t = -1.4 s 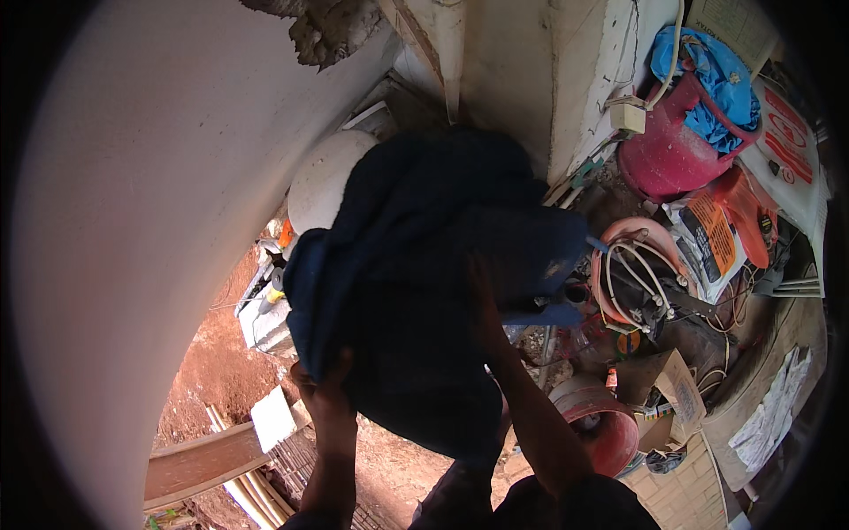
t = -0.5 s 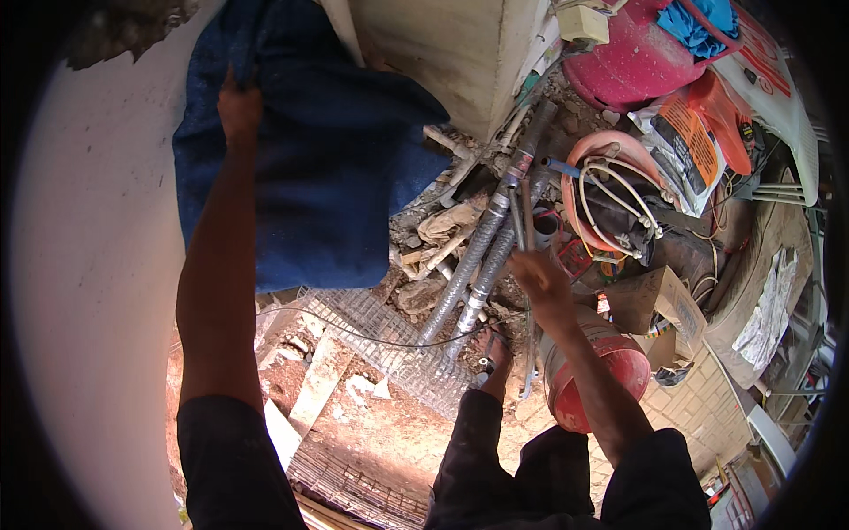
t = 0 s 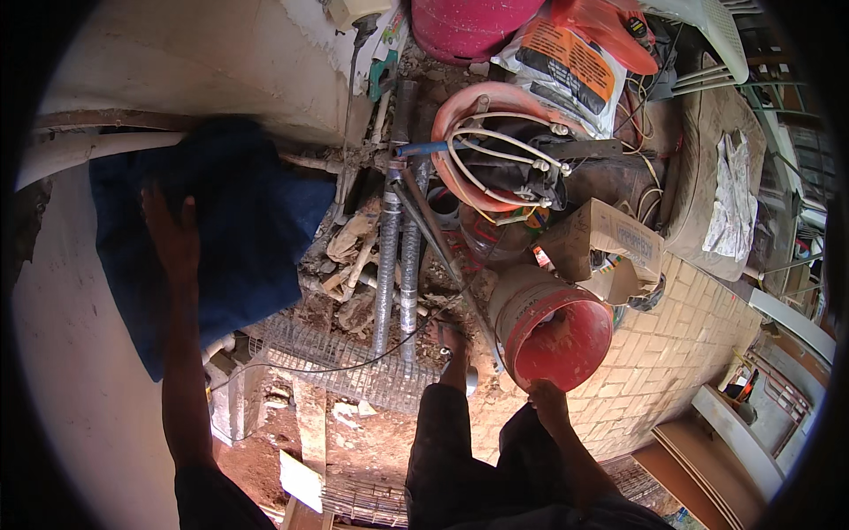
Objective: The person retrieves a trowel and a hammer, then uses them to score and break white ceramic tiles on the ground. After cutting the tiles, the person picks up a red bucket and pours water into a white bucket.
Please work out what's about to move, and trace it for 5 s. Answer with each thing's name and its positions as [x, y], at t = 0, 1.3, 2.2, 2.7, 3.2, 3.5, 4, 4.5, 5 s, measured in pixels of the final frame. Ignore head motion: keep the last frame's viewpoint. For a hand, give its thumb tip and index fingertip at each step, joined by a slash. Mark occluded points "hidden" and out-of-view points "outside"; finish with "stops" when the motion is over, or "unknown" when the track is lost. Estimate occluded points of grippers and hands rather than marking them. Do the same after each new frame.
bundle of white hoses and black plastic: [501, 156] [488, 166] [506, 90] [488, 155] [496, 148] stops
left hand: [190, 198]/[158, 181] [473, 193]/[451, 176] [471, 91]/[476, 73] [429, 190]/[406, 168] [436, 349]/[427, 339] [517, 331]/[505, 312] [465, 444]/[454, 430] [556, 386]/[550, 376] [610, 264]/[608, 257]
right hand: [530, 393]/[531, 388] [503, 224]/[499, 229] [520, 164]/[512, 156] [503, 226]/[505, 213] [568, 393]/[561, 389] [583, 406]/[577, 404] [617, 289]/[640, 283] [629, 245]/[634, 238] [649, 254]/[639, 245]

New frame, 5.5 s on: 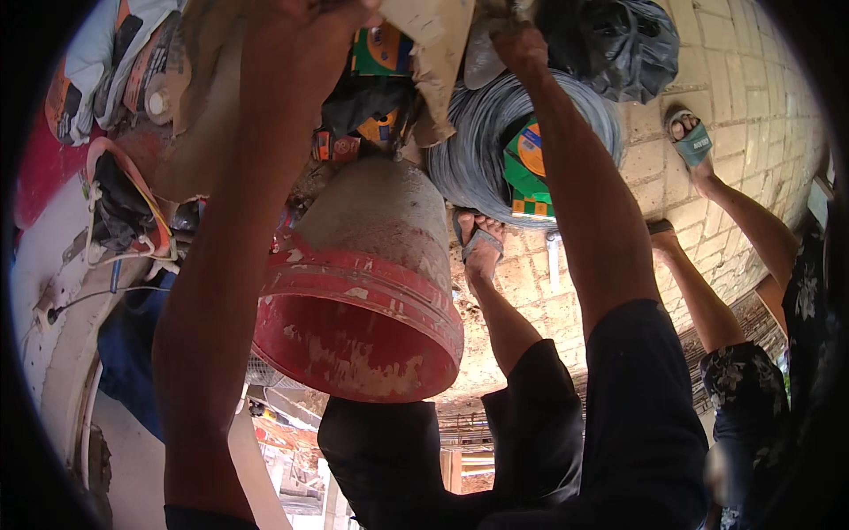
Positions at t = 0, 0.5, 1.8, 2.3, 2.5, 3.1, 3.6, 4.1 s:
open cardboard box: [338, 73] [308, 107] [289, 132] stops
trowel with wooden handle: [486, 53] [517, 50] outside outside outside outside outside outside
left hand: [372, 6]/[363, 7] outside/[389, 17] outside outside outside outside outside outside
right hand: [489, 35]/[499, 26] [523, 14]/outside [484, 511]/[460, 500] outside unknown

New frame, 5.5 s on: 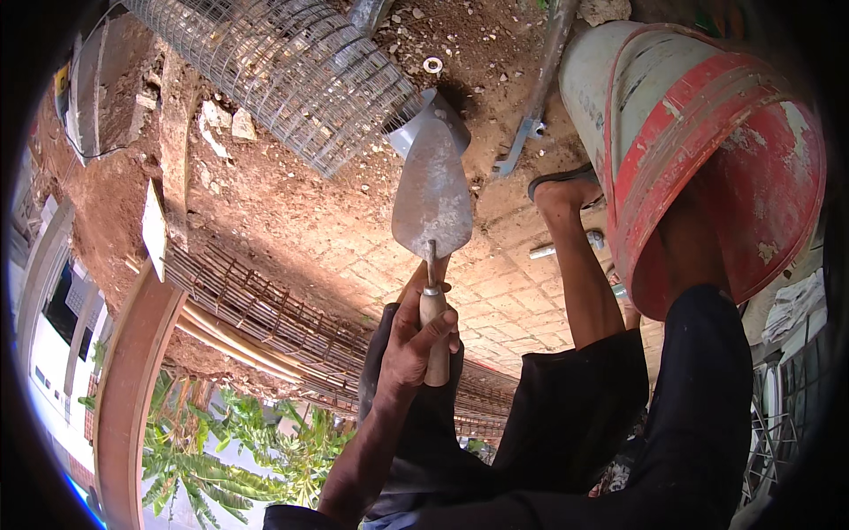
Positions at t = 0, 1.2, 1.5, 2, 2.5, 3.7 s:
trowel with wooden handle: [432, 219] [461, 230] [401, 247] [458, 402] [500, 477] outside
thin metal nails: hidden hidden [585, 346] [433, 478] [457, 527] hidden
left hand: [455, 314]/[447, 293] [451, 343]/[448, 304] [392, 353]/[389, 318] [410, 440]/[409, 430] [444, 485]/[450, 479] outside
right hand: [574, 115]/[572, 107] [690, 227]/[691, 194] [615, 352]/[614, 326] [449, 481]/[456, 469] [469, 529]/[473, 526] outside

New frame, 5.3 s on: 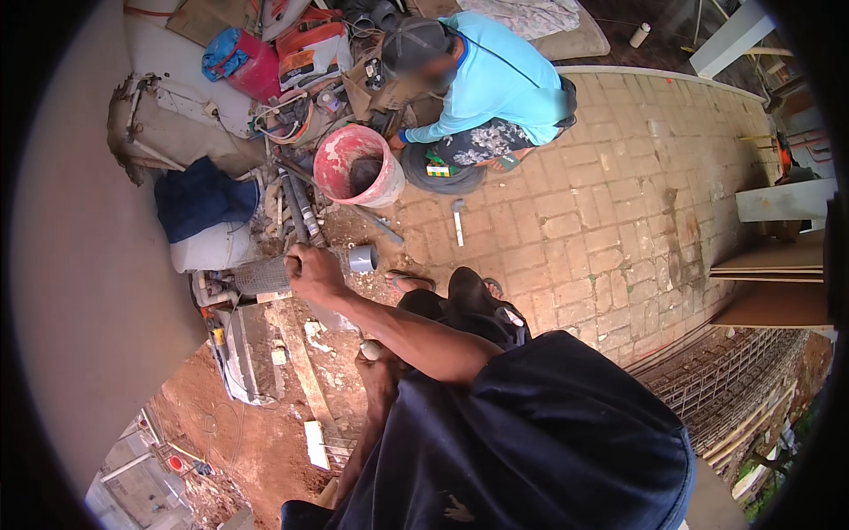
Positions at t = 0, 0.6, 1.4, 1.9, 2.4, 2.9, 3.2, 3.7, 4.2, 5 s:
trowel with wooden handle: [340, 318] [319, 301] [357, 266] [358, 272] [346, 267] [305, 292] [277, 284] [249, 280] [236, 285] [259, 327]
thin metal nails: hidden [362, 258] [389, 302] [381, 309] [371, 307] [348, 320] [313, 308] [269, 287] [258, 293] [280, 322]
left hand: [391, 341]/[388, 351] [380, 324]/[375, 332] [403, 316]/[401, 309] [403, 322]/[400, 311] [370, 311]/[378, 306] [333, 321]/[340, 320] [298, 309]/[304, 310] [269, 300]/[276, 300] [259, 296]/[265, 293] [286, 324]/[288, 323]
right hand: [292, 260]/[293, 257] [355, 243]/[356, 248] [382, 288]/[383, 291] [374, 300]/[376, 301] [357, 302]/[362, 299] [332, 309]/[337, 306] [299, 301]/[306, 303] [262, 283]/[265, 282] [251, 289]/[257, 290] [274, 326]/[280, 326]

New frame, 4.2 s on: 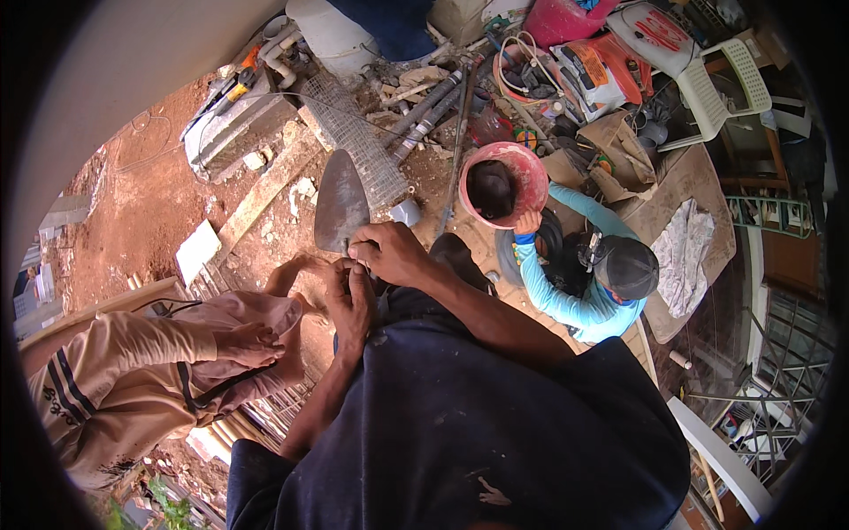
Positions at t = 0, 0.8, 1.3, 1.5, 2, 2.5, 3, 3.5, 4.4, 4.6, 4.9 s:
trowel with wooden handle: [341, 212] [308, 253] [226, 259] [197, 276] [167, 268] [105, 209] [101, 165] [80, 165] [61, 184] [54, 192] [47, 200]
thin metal nails: [356, 258] [338, 290] [256, 283] [222, 296] [186, 277] [117, 219] [105, 178] [85, 172] [61, 176] [57, 172] [46, 194]
left hand: [355, 268]/[360, 263] [341, 297]/[341, 292] [250, 293]/[251, 290] [218, 306]/[219, 302] [178, 284]/[180, 283] [108, 223]/[111, 225] [100, 178]/[102, 179] [80, 174]/[82, 175] [60, 185]/[62, 184] [53, 192]/[54, 192] [46, 201]/[47, 200]
right hand: [355, 249]/[355, 247] [329, 284]/[332, 287] [247, 278]/[253, 279] [215, 293]/[221, 293] [181, 280]/[188, 277] [114, 221]/[119, 220] [103, 176]/[106, 176] [83, 173]/[85, 172] [60, 179]/[62, 178] [57, 174]/[58, 172] [46, 194]/[47, 192]

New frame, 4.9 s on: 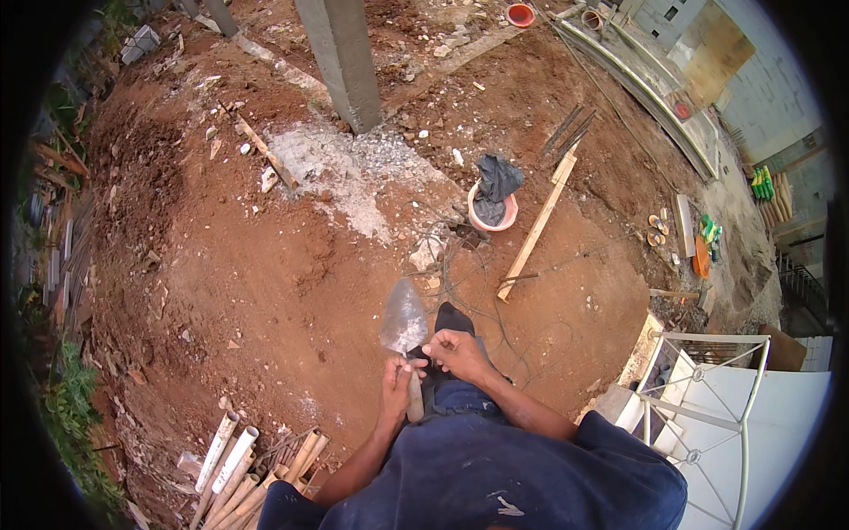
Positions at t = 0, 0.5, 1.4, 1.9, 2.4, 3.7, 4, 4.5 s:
trowel with wooden handle: [405, 325] [384, 171] [432, 41] [476, 13] outside outside outside outside
thin metal nails: [427, 355] [389, 203] [428, 53] [474, 20] [510, 1] hidden hidden hidden
left hand: [407, 367]/[410, 366] [386, 202]/[388, 207] [428, 51]/[430, 54] [476, 18]/[477, 21] outside/[513, 0] outside outside outside
right hand: [425, 348]/[431, 353] [393, 200]/[390, 204] [431, 52]/[430, 56] [476, 18]/[476, 21] [511, 1]/[510, 3] outside outside outside

